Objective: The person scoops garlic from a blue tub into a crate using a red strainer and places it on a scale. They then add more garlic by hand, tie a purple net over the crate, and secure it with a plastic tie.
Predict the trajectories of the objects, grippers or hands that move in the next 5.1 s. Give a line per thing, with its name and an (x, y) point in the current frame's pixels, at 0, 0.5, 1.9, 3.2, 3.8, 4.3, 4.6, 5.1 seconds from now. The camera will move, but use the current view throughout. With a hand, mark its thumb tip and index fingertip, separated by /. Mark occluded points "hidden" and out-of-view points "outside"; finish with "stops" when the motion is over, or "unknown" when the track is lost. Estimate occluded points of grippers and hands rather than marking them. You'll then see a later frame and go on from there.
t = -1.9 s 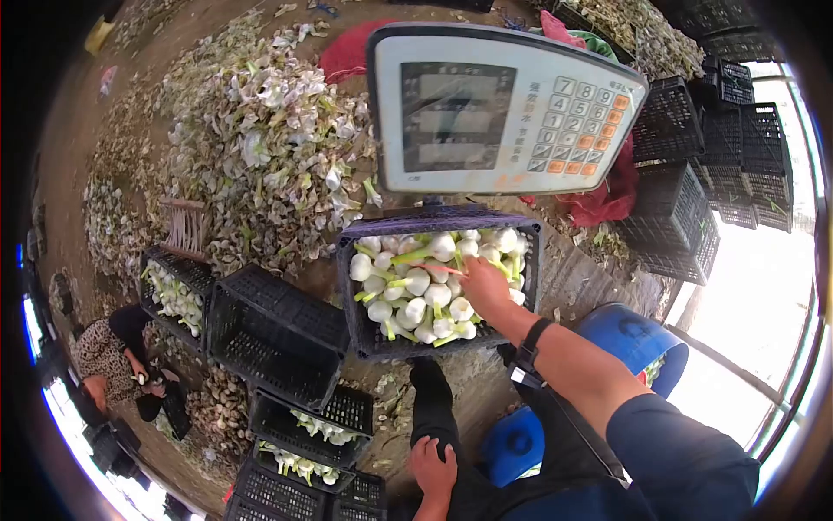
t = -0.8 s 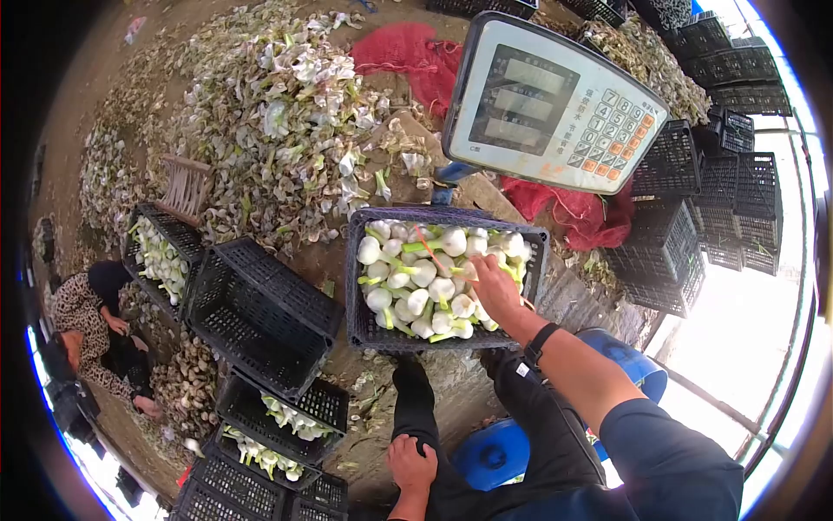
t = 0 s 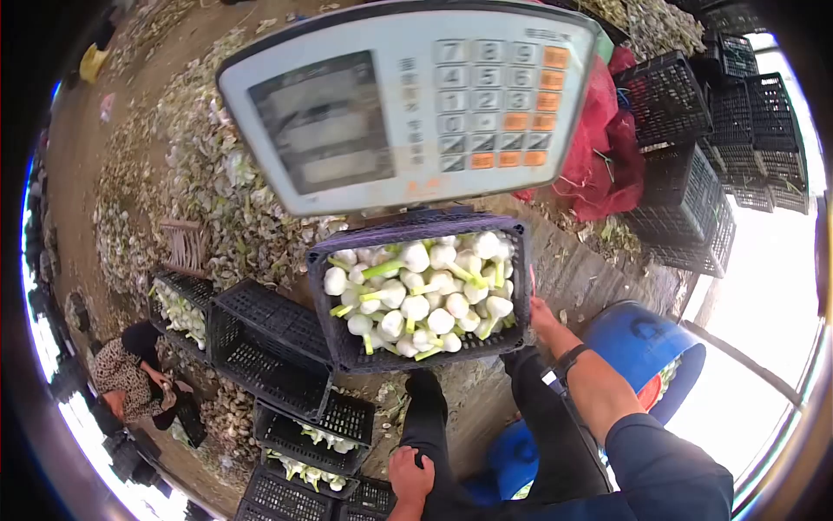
red plastic tie: (532, 283) (544, 280) (534, 304) (541, 324) (538, 337) (550, 340) (540, 335) (570, 306)
purple mesh net: (414, 231) (417, 229) (423, 241) (421, 349) (411, 368) (425, 372) (423, 353) (435, 353)
left hand: (424, 459)/(415, 454) (448, 465)/(437, 462) (340, 291)/(332, 276) (328, 345)/(333, 347) (321, 366)/(325, 373) (336, 371)/(334, 370) (326, 373)/(327, 377) (362, 343)/(364, 344)
right hand: (523, 299)/(515, 302) (531, 311)/(520, 312) (535, 336)/(529, 343) (524, 343)/(521, 339) (529, 346)/(530, 352) (538, 349)/(538, 354) (522, 353)/(520, 358) (551, 321)/(547, 326)

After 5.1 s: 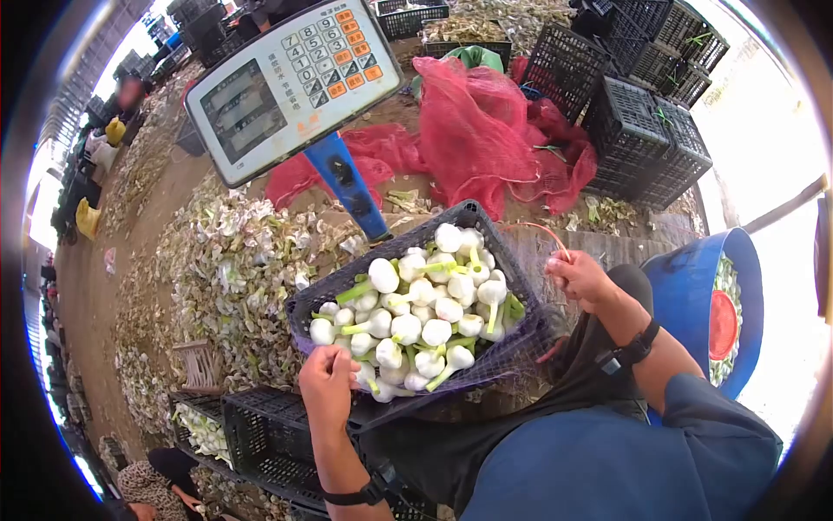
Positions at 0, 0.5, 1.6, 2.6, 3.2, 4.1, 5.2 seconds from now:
red plastic tie: (554, 238) (519, 222) (493, 208) (489, 203) (506, 198) (475, 191) (450, 200)
purple mesh net: (449, 375) (470, 371) (434, 383) (446, 374) (428, 367) (414, 361) (431, 350)
small white garlic bulb: (363, 376) (385, 348) (332, 371) (370, 399) (362, 399) stops
left hand: (338, 355)/(342, 357) (401, 325)/(388, 313) (349, 388)/(342, 385) (354, 394)/(320, 381) (302, 383)/(303, 385) (297, 374)/(281, 373) (278, 312)/(281, 321)
right hand: (545, 266)/(546, 276) (538, 240)/(543, 252) (513, 231)/(518, 243) (511, 229)/(514, 242) (534, 243)/(528, 249) (504, 208)/(505, 196) (464, 206)/(469, 207)

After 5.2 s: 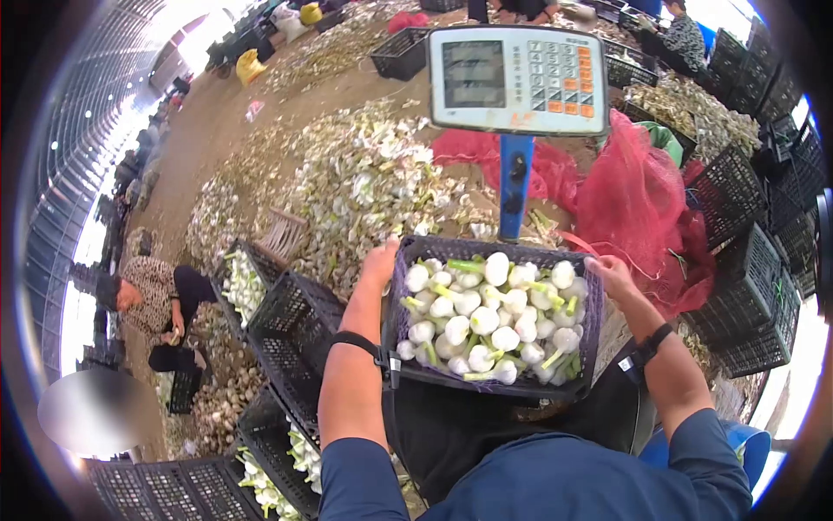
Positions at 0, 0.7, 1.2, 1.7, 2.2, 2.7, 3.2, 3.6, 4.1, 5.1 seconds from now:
red plastic tie: (583, 246) (597, 248) (602, 249) (572, 267) (564, 275) (544, 321) (549, 338) (636, 260) (556, 308) (570, 313)
purple mesh net: (488, 352) (487, 332) (499, 307) (461, 335) (461, 343) (450, 346) (444, 349) (445, 346) (439, 350) (467, 353)
white garlic bulb with green stem: hidden hidden hidden hidden hidden hidden hidden (538, 316) (544, 324) (394, 337)
left hand: (393, 240)/(389, 248) (391, 237)/(393, 234) (403, 225)/(404, 220) (372, 290)/(373, 283) (535, 414)/(530, 367) (546, 331)/(553, 305) (560, 333)/(559, 326) (544, 327)/(543, 327) (550, 338)/(547, 330) (374, 353)/(377, 349)
right hand: (591, 259)/(593, 262) (604, 256)/(601, 274) (605, 267)/(605, 272) (596, 287)/(602, 292) (590, 311)/(593, 312) (573, 345)/(573, 345) (580, 345)/(580, 343) (633, 306)/(629, 288) (548, 339)/(549, 314) (559, 329)/(560, 326)

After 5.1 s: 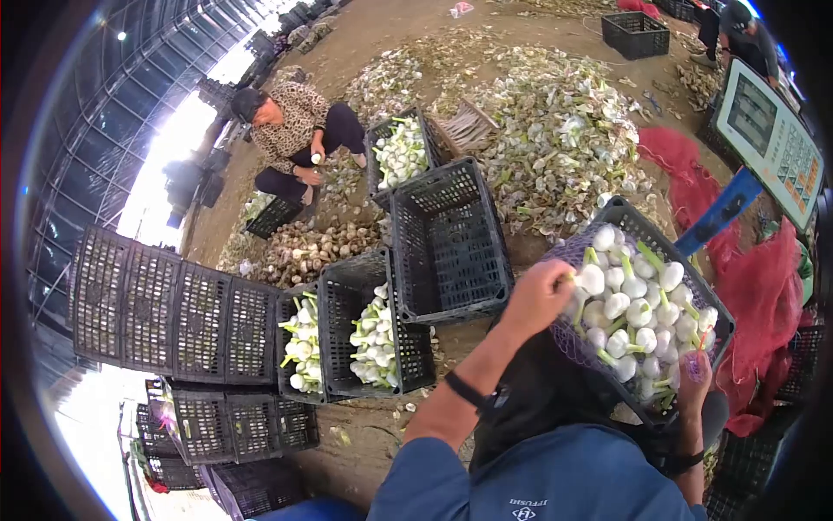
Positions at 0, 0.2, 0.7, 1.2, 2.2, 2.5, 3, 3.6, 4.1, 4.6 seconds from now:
red plastic tie: (699, 354) (698, 351) (698, 347) (697, 350) (694, 338) (721, 332) (714, 337) (713, 337) (727, 339) (722, 329)
purple mesh net: (605, 332) (600, 316) (617, 304) (657, 291) (641, 311) (585, 309) (612, 319) (628, 329) (624, 326) (621, 331)
white garlic bulb with green stem: (590, 279) (510, 286) (389, 331) hidden hidden hidden hidden hidden hidden hidden
white garlic bulb with green stem: hidden hidden hidden hidden (351, 289) (432, 264) (621, 293) (596, 297) stops
left hand: (562, 282)/(566, 280) (486, 291)/(489, 284) (375, 348)/(373, 344) (349, 335)/(344, 329) (344, 294)/(346, 277) (422, 264)/(434, 246) (632, 311)/(632, 285) (581, 304)/(592, 281) (560, 267)/(560, 260) (558, 242)/(560, 243)
right hand: (683, 362)/(686, 360) (683, 362)/(685, 361) (683, 364)/(686, 362) (683, 365)/(693, 354) (687, 364)/(690, 360) (690, 368)/(691, 371) (691, 379)/(694, 381) (690, 382)/(694, 383) (715, 380)/(716, 384) (718, 364)/(714, 376)

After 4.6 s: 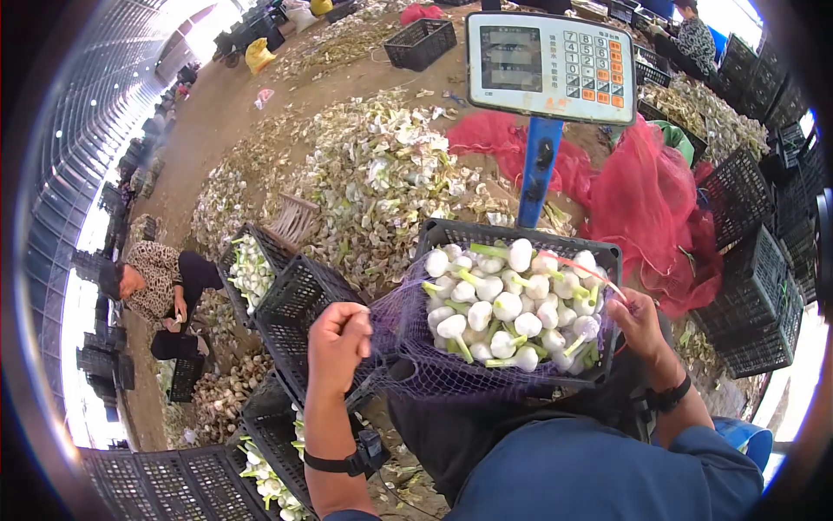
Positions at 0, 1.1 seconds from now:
red plastic tie: (592, 272) (622, 265)
purple mesh net: (469, 352) (493, 345)
left hand: (360, 314)/(365, 312) (443, 327)/(435, 313)
right hand: (609, 304)/(614, 315) (627, 300)/(625, 314)

